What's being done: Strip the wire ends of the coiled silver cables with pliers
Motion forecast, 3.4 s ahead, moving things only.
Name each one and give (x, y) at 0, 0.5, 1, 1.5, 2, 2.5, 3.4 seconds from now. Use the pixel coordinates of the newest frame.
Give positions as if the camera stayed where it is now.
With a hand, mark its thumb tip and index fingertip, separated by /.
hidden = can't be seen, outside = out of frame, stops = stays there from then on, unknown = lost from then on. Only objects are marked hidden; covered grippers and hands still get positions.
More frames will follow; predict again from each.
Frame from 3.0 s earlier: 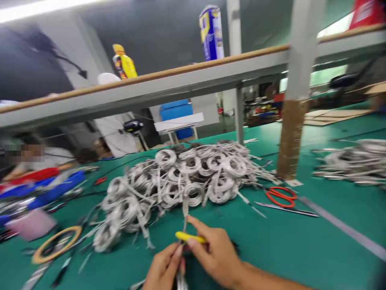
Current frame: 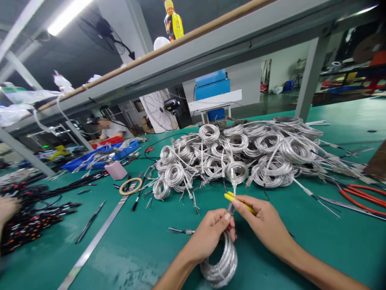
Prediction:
yellow-handled pliers: (244, 206) (245, 214) (245, 221) (246, 205) (244, 212) (244, 217) (245, 217)
coiled silver cable: (220, 262) (219, 262) (219, 262) (223, 265) (229, 265) stops
right hand: (235, 200)/(231, 205) (188, 218)/(187, 206) (235, 223)/(229, 207) (236, 202)/(234, 217) (231, 208)/(227, 205) (231, 211)/(228, 204) (232, 213)/(227, 199)

